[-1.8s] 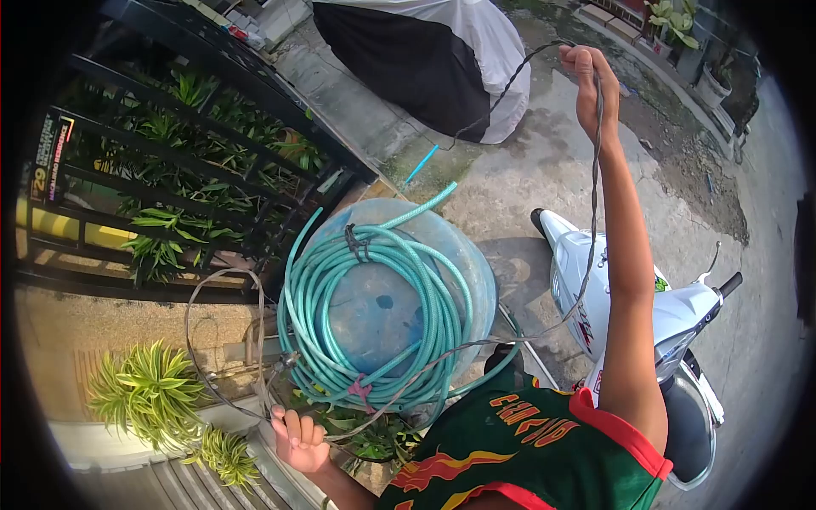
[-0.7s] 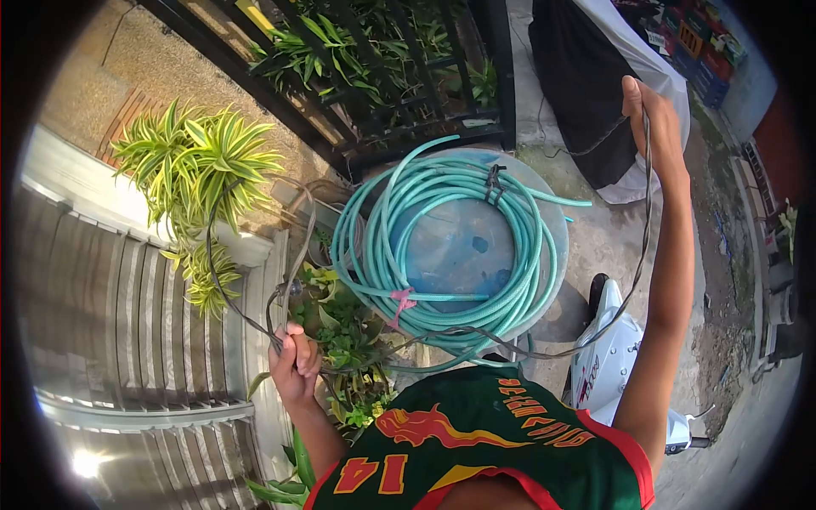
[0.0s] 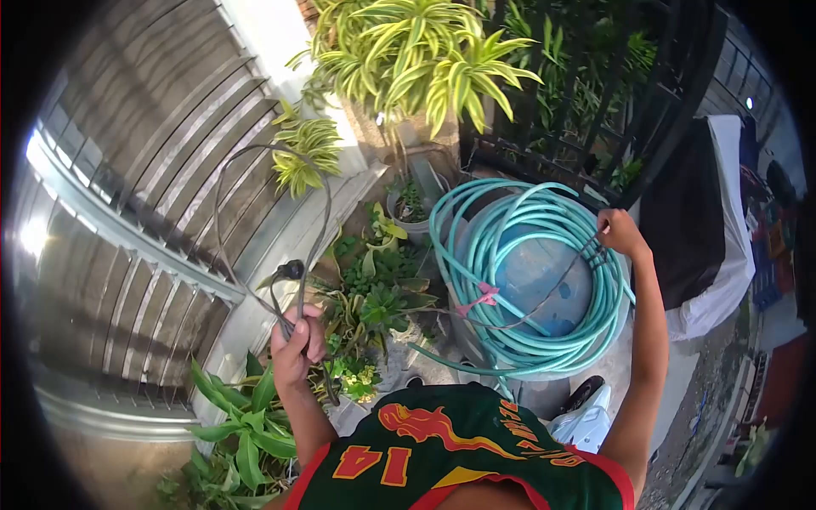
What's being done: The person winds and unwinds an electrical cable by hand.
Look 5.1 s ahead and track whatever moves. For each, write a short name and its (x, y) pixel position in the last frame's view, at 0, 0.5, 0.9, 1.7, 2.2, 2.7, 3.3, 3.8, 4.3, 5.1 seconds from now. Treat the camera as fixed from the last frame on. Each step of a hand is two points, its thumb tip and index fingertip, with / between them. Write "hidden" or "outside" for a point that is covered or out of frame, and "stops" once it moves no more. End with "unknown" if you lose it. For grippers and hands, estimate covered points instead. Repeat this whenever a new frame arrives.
twisted electrical cable with black plug: (306, 274) (347, 288) (353, 292) (479, 271) (492, 295) (499, 247) stops
left hand: (300, 322)/(317, 312) (306, 326)/(322, 323) (326, 307)/(332, 302) (499, 272)/(499, 265) (524, 342)/(538, 313) (454, 449)/(467, 438) (423, 449)/(425, 446) outside outside outside
right hand: (605, 234)/(605, 229) (486, 289)/(486, 276) (406, 354)/(401, 327) (417, 376)/(422, 368) (431, 430)/(439, 425) (408, 493)/(414, 492) (327, 505)/(324, 501) outside outside outside

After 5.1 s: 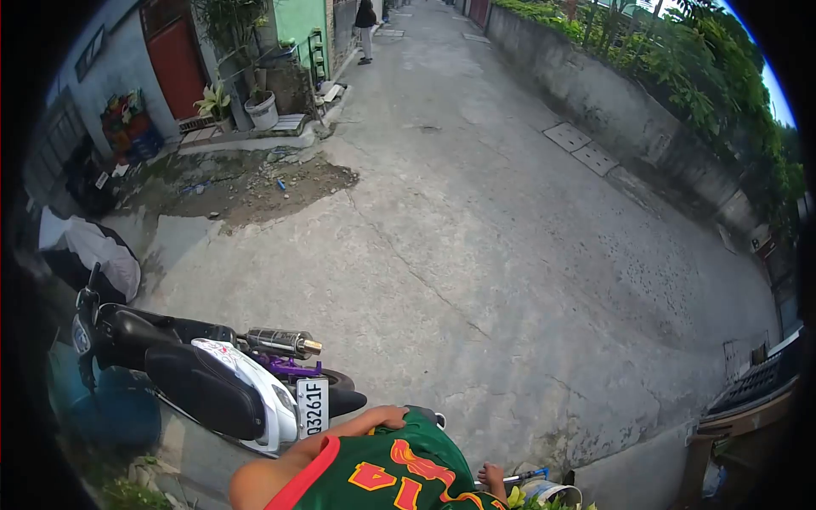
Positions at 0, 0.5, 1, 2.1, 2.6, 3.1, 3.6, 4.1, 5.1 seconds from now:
thin turquoise pipe: (113, 341) (113, 341) (113, 341) (113, 341) (113, 341) (113, 341) (113, 341) (117, 359) (84, 351)
left hand: (406, 424)/(406, 411) (408, 311)/(403, 312) (331, 265)/(331, 271) (164, 245)/(165, 248) (146, 259)/(148, 258) (97, 286)/(99, 289) (97, 283)/(99, 287) (104, 296)/(106, 298) (84, 334)/(87, 339)
right hand: (484, 462)/(480, 465) (507, 313)/(507, 317) (432, 203)/(435, 207) (224, 183)/(225, 184) (116, 224)/(117, 226) (97, 264)/(98, 265) (104, 317)/(105, 317) (124, 341)/(124, 342) (86, 347)/(87, 350)

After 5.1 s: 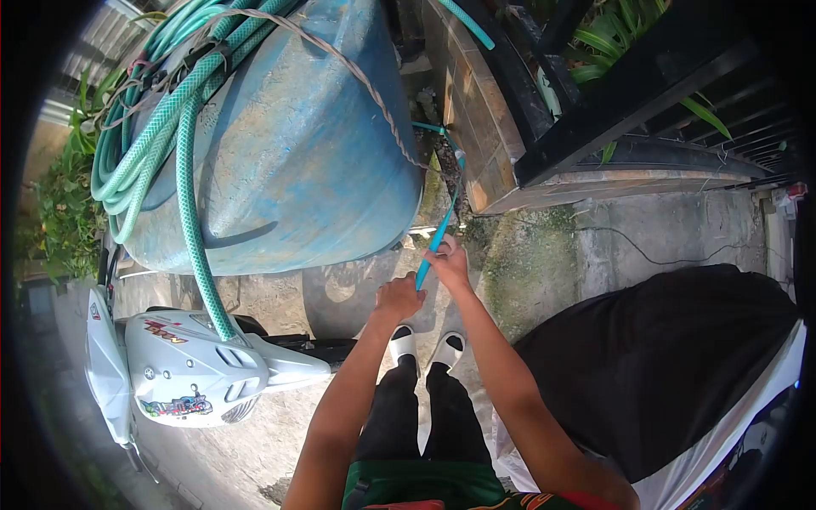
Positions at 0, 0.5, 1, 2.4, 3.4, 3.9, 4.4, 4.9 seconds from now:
thin turquoise pipe: (444, 224) (429, 210) (444, 157) (438, 64) (428, 24) (423, 17) (430, 11) (427, 10)
left hand: (424, 294)/(412, 282) (412, 226)/(412, 213) (426, 160)/(422, 150) (389, 278)/(388, 266) (373, 346)/(367, 343) (372, 342)/(369, 343) (365, 325)/(360, 327) (368, 342)/(363, 337)
right hand: (424, 250)/(435, 238) (435, 152)/(420, 124) (442, 135)/(432, 121) (404, 9)/(410, 13) (409, 5)/(427, 2) (413, 16)/(430, 10) (414, 30)/(434, 14) (413, 38)/(426, 24)

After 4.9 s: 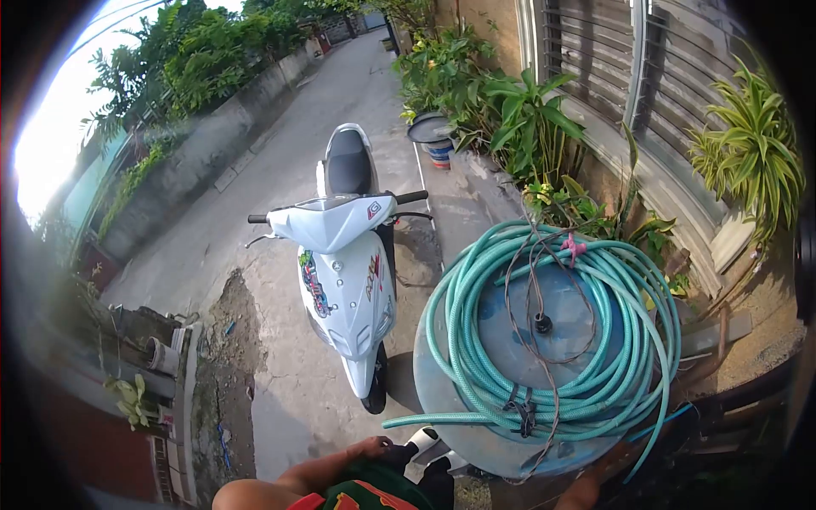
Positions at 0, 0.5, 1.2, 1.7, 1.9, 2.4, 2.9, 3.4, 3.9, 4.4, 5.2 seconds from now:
left hand: (389, 450)/(392, 443) (375, 443)/(379, 437) (362, 441)/(366, 441) (391, 508)/(396, 506) outside outside unknown
right hand: (614, 435)/(628, 440) (556, 474)/(563, 478) outside outside outside unknown

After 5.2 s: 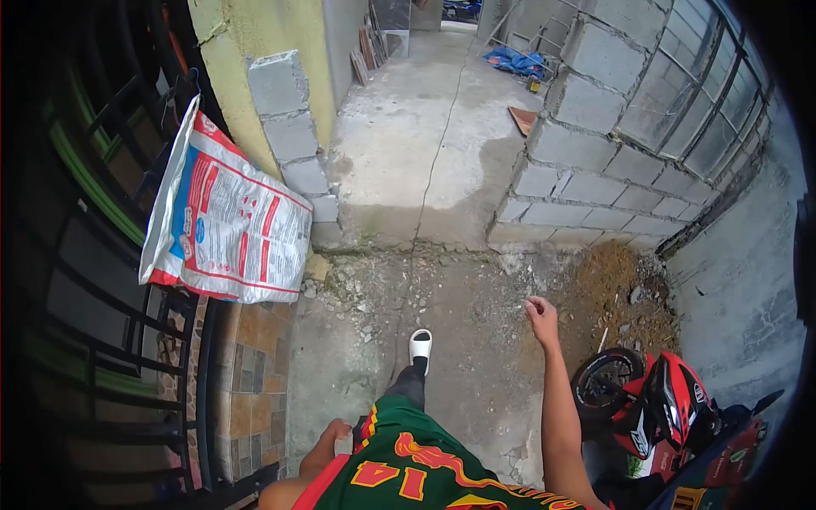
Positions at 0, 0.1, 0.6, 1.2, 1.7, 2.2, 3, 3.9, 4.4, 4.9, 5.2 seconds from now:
left hand: (349, 431)/(351, 431) (367, 366)/(367, 363) outside outside outside outside (439, 15)/(438, 15) (432, 13)/(432, 15) (441, 11)/(441, 12) (445, 5)/(445, 6) (448, 8)/(447, 9)
right hand: (527, 309)/(528, 305) (496, 279)/(498, 277) (498, 247)/(504, 254) (477, 90)/(478, 94) (469, 74)/(469, 76) (468, 28)/(469, 29) (473, 39)/(474, 40) (468, 22)/(469, 23) (466, 1)/(466, 2) (471, 14)/(472, 15) (472, 9)/(472, 10)

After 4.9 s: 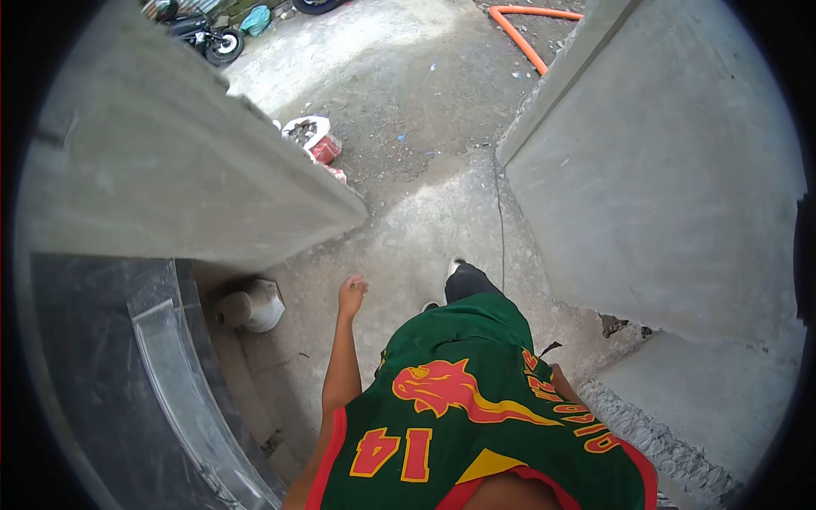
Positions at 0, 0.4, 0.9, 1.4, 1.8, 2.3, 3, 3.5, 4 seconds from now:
left hand: (361, 282)/(361, 276) (373, 195)/(374, 197) (391, 76)/(393, 80) outside outside outside outside outside outside
right hand: (537, 372)/(540, 375) (528, 176)/(527, 181) (506, 76)/(509, 81) (523, 60)/(523, 60) outside (561, 15)/(562, 18) outside (623, 24)/(623, 25) (662, 19)/(662, 21)

